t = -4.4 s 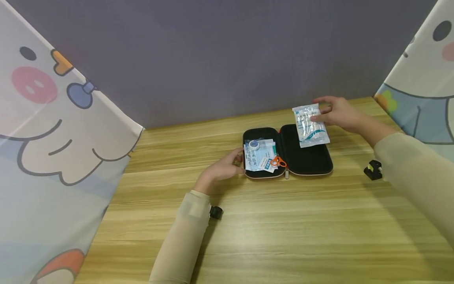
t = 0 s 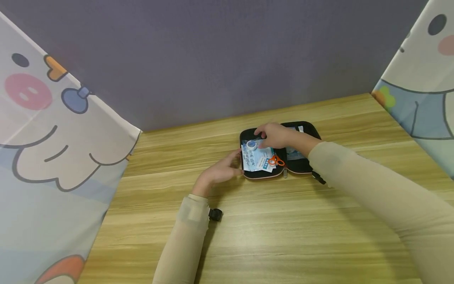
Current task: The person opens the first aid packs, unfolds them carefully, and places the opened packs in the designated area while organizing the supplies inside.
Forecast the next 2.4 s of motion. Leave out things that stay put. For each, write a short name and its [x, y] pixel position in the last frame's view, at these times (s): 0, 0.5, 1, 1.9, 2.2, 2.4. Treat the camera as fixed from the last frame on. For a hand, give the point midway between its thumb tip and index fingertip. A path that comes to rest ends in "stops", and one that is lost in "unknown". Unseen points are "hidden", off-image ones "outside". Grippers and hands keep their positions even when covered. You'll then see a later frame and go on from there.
tape roll in clear wrapper: [252, 145] [251, 144] [252, 145] [257, 139] [265, 133] [273, 133]
right hand: [257, 140] [252, 144] [251, 145] [258, 141] [267, 135] [276, 133]

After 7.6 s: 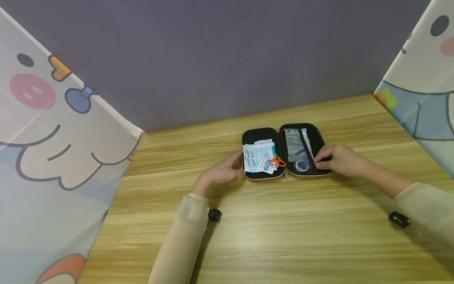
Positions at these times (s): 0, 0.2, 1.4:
right hand: [317, 168] [318, 168] [312, 146]

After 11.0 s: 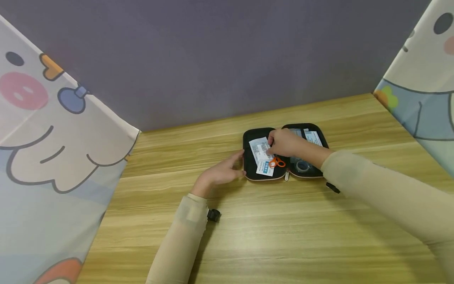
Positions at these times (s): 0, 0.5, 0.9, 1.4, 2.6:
white flat bandage packet: [260, 149] [260, 144] [261, 142] [263, 133] [306, 126]
right hand: [269, 151] [267, 139] [270, 143] [269, 130] [314, 122]

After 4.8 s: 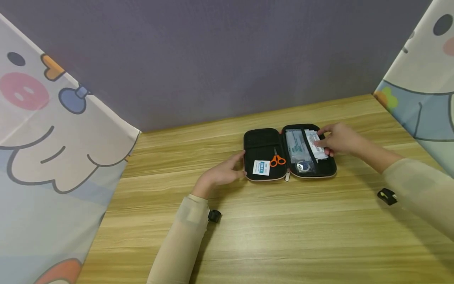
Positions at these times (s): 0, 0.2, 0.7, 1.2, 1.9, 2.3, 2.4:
white flat bandage packet: [315, 144] [312, 145] [309, 145] [302, 145] stops
right hand: [319, 140] [316, 141] [315, 139] [311, 140] [312, 139] [306, 136] [303, 136]

